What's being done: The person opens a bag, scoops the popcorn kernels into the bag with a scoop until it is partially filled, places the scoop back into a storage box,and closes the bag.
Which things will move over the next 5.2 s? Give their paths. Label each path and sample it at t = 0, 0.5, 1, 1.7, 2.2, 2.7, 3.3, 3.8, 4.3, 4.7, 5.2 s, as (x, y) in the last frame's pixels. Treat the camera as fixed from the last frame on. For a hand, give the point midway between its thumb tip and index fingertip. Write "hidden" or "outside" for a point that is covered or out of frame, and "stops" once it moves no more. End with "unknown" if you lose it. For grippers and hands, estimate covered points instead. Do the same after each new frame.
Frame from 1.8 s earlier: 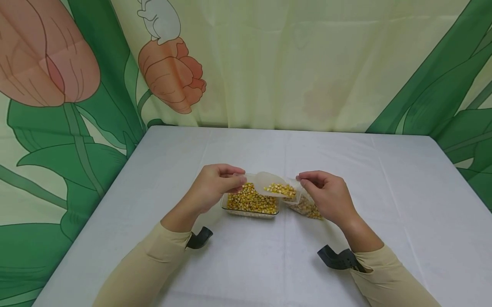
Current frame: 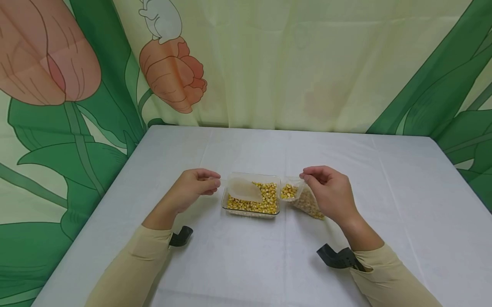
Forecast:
left hand: (221, 182) (224, 183) (224, 184) (217, 161) (259, 169) (288, 175) (296, 185) (293, 181) (291, 176) (290, 175) (291, 172)
right hand: (308, 175) (311, 173) (310, 174) (311, 174) (312, 173) (312, 173) (311, 173) (312, 175) (307, 192) (310, 196) (320, 192)

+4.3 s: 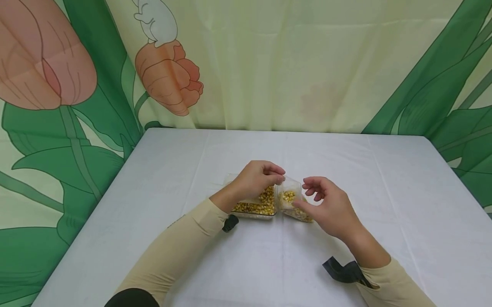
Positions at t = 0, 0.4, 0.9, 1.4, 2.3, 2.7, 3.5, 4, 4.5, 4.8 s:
clear zip bag with popcorn kernels: (292, 200) (293, 200) (296, 198) (298, 191) (299, 191) (298, 191) stops
right hand: (303, 193) (306, 197) (317, 193) (328, 183) unknown

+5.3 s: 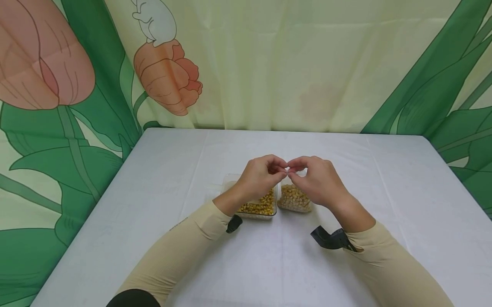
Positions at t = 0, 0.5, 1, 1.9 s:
right hand: (293, 170) (297, 174) (310, 176) (323, 178)

